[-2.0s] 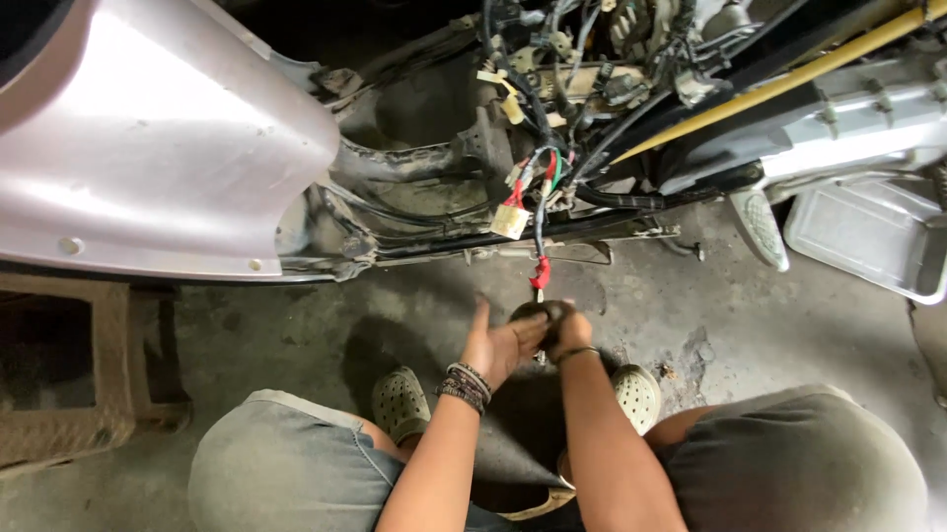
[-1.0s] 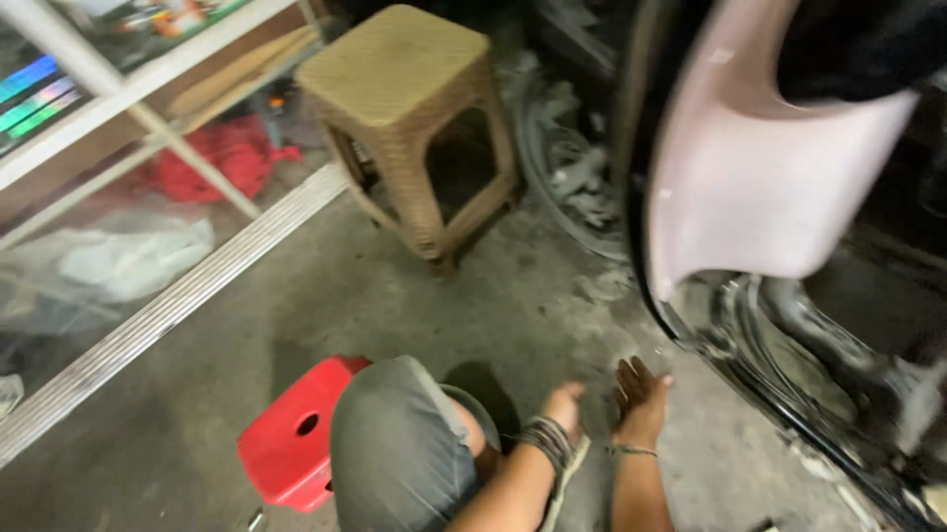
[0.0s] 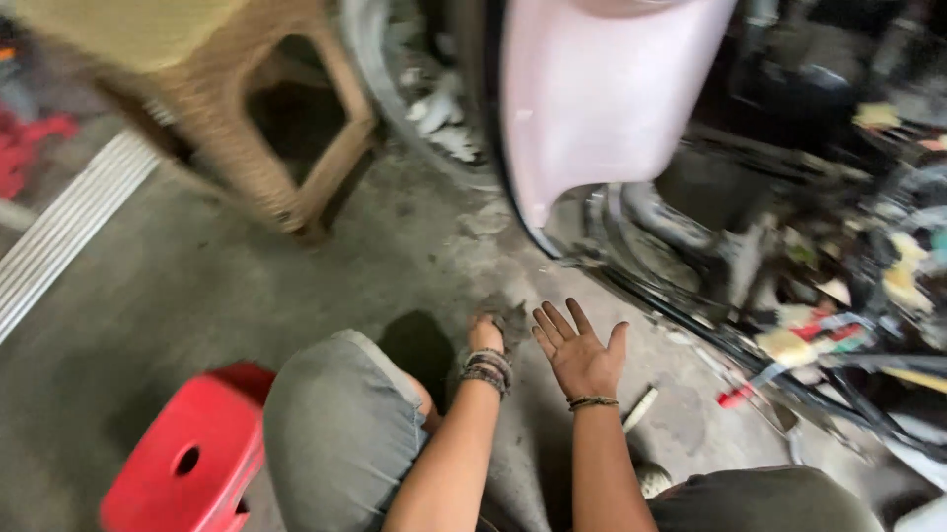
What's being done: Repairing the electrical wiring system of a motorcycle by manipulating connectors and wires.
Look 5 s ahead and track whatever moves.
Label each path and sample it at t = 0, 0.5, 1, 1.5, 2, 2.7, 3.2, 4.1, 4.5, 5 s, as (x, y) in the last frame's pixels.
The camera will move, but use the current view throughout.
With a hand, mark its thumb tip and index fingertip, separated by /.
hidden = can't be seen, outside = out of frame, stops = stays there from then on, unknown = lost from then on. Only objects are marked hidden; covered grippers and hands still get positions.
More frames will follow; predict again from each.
dirty grey rag: (505, 318) (584, 369) (578, 374) (595, 382) (609, 369) (602, 358) (607, 361) (607, 359) (589, 368) (627, 365)
left hand: (494, 313)/(481, 315) (579, 351)/(573, 356) (564, 362)/(554, 358) (621, 339)/(599, 342) (593, 347)/(591, 346) (565, 306)/(549, 307) (574, 316)/(538, 294) (608, 341)/(616, 308) (597, 334)/(590, 332) (615, 299)/(620, 314)
right hand: (628, 321)/(571, 300) (678, 369)/(623, 347) (569, 387)/(567, 378) (612, 387)/(618, 371) (672, 363)/(622, 355) (659, 374)/(649, 377) (670, 375)/(652, 380) (634, 360)/(610, 360) (610, 345)/(599, 343) (637, 373)/(647, 376)

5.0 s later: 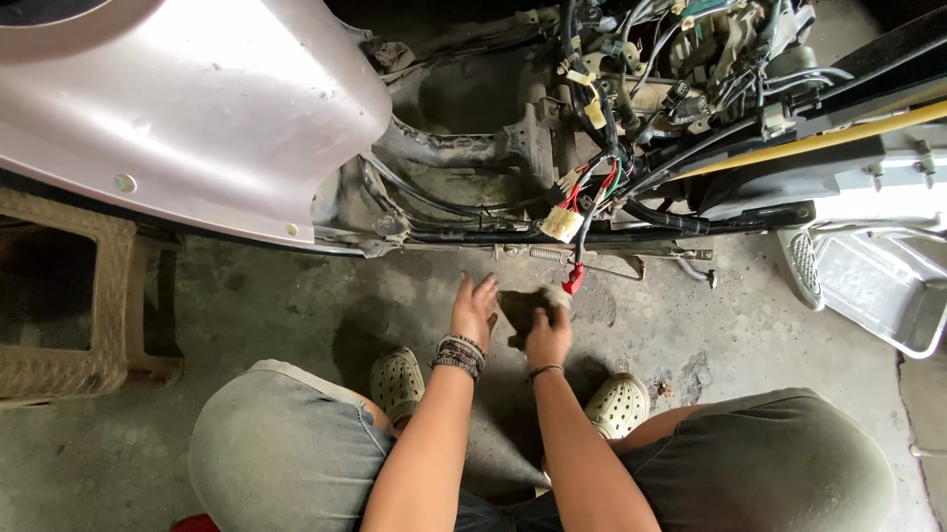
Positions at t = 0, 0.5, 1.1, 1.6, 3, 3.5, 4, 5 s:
dirty grey rag: (533, 307) (543, 305) (609, 283) (469, 297) (468, 298) (469, 304) (473, 305) (480, 323)
white toothbrush: (553, 319) (553, 319) (553, 319) (553, 319) (549, 310) (519, 306) (514, 305) (501, 333)
left hand: (468, 270)/(490, 274) (459, 297)/(461, 304) (466, 288)/(474, 292) (470, 305)/(471, 312) (492, 324)/(484, 328) (493, 322)/(486, 328) (493, 332)/(482, 331) (468, 325)/(462, 313)
right hand: (542, 310)/(556, 305) (565, 299)/(565, 293) (633, 283)/(644, 282) (555, 324)/(558, 330) (542, 342)/(555, 345) (516, 323)/(521, 324) (517, 313)/(519, 319) (521, 338)/(522, 336)

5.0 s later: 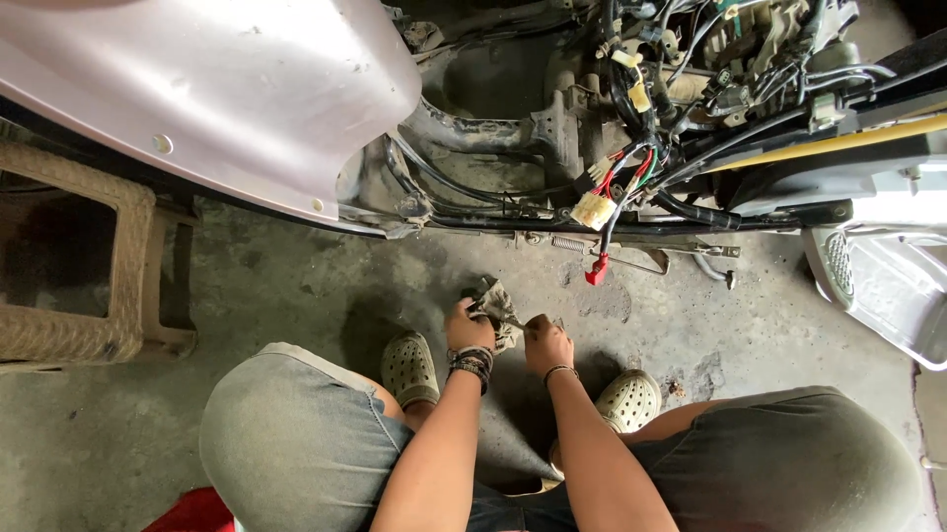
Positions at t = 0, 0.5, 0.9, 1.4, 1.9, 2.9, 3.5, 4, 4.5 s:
white toothbrush: (513, 322) (433, 237) (435, 241) (460, 264) (432, 284) (454, 281) (449, 278) (443, 282) (432, 288)
left hand: (476, 315)/(470, 302) (449, 317)/(438, 312) (442, 316)/(432, 315) (441, 316)/(431, 316) (437, 321)/(428, 317) (444, 315)/(433, 317) (445, 315)/(434, 315) (443, 315)/(434, 316) (368, 320)/(362, 320)
right hand: (528, 331)/(529, 329) (459, 253)/(457, 252) (459, 259)/(456, 261) (470, 269)/(458, 275) (450, 259)/(439, 260) (473, 243)/(456, 239) (473, 241)/(449, 239) (456, 245)/(438, 246) (427, 288)/(424, 291)

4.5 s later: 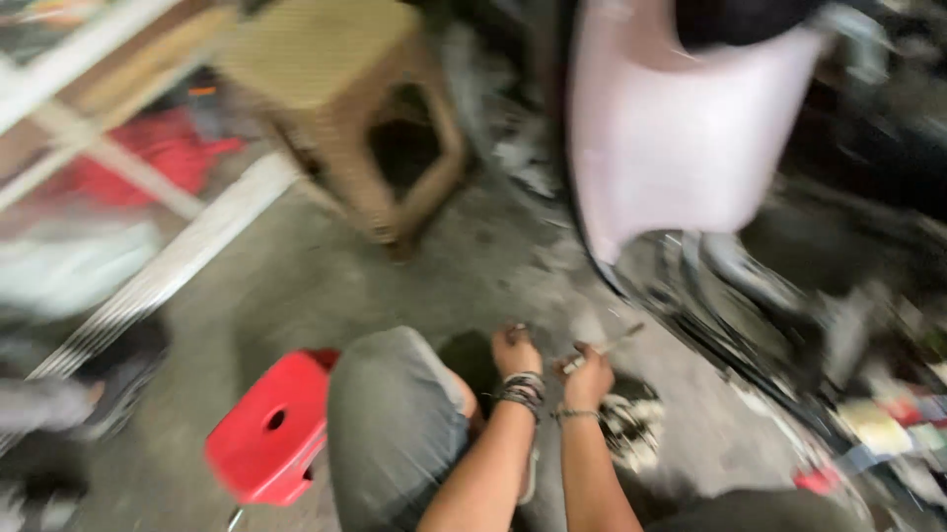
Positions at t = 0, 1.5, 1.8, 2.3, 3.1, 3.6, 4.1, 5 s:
dirty grey rag: (633, 429) (641, 414) (635, 419) (634, 418) (635, 413) (624, 406) (621, 417) (634, 403)
white toothbrush: (604, 347) (657, 409) (666, 415) (645, 412) (693, 402) (686, 399) (652, 385) (682, 379)
left hand: (521, 329)/(516, 325) (611, 337)/(604, 338) (604, 406)/(594, 396) (603, 412)/(594, 403) (602, 384)/(601, 384) (587, 371)/(590, 375) (609, 386)/(608, 379) (623, 396)/(615, 384)
right hand: (590, 343)/(583, 344) (647, 422)/(653, 423) (652, 440)/(659, 445) (643, 445)/(648, 443) (662, 416)/(666, 420) (654, 410)/(658, 412) (636, 412)/(633, 403) (657, 393)/(655, 390)

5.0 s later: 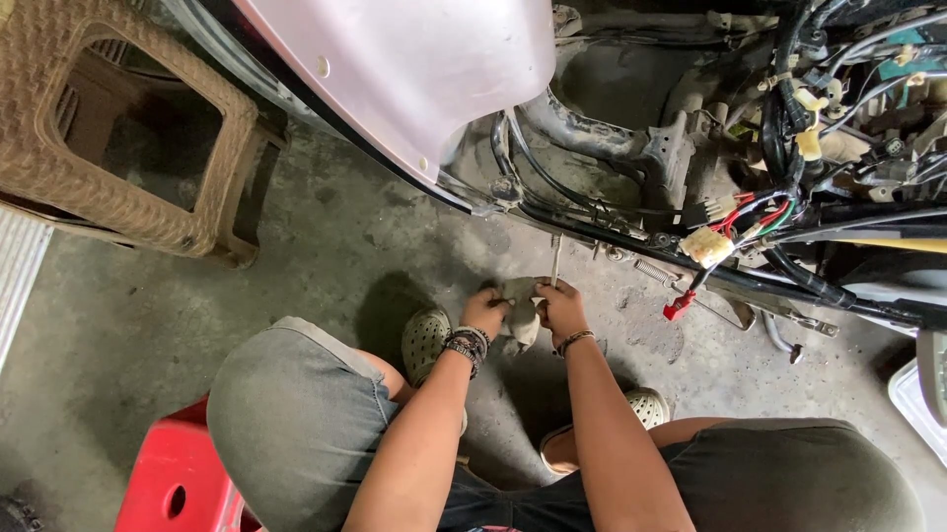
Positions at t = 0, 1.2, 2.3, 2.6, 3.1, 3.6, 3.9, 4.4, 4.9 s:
dirty grey rag: (519, 307) (521, 314) (516, 307) (520, 311) (509, 313) (517, 307) (518, 311) (510, 318) (506, 322)
white toothbrush: (555, 265) (556, 272) (553, 271) (586, 273) (558, 276) (588, 275) (586, 275) (559, 284) (537, 287)
left hand: (512, 303)/(504, 294) (504, 307)/(499, 303) (500, 303)/(495, 302) (479, 296)/(478, 296) (470, 285)/(468, 281) (457, 282)/(460, 285) (458, 284)/(462, 287) (465, 285)/(469, 296) (470, 286)/(475, 301)
right hand: (539, 287)/(537, 285) (545, 297)/(544, 294) (538, 300)/(538, 301) (566, 295)/(561, 298) (530, 297)/(544, 301) (565, 292)/(563, 300) (564, 291)/(561, 302) (533, 301)/(541, 313) (521, 309)/(526, 325)

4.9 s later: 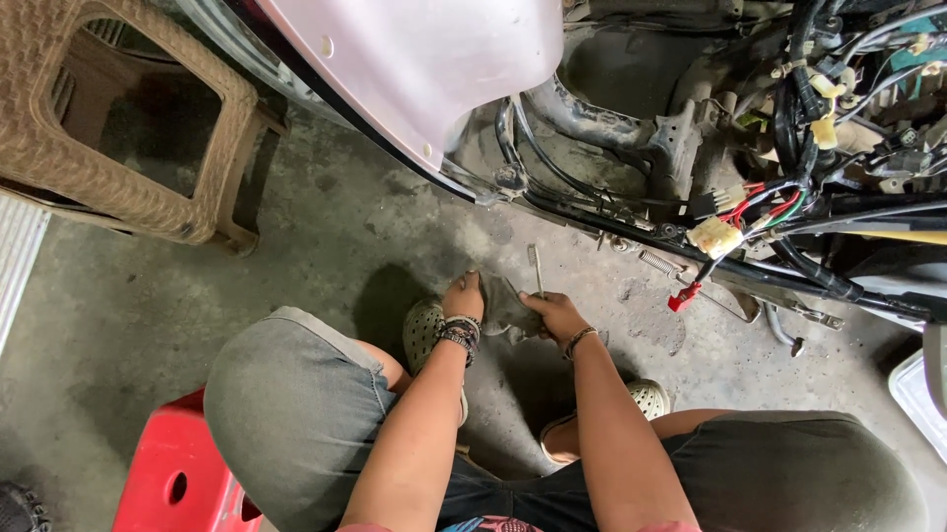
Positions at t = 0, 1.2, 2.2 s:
left hand: (470, 271)/(474, 287) (491, 283)/(487, 290) (498, 298)/(500, 305)

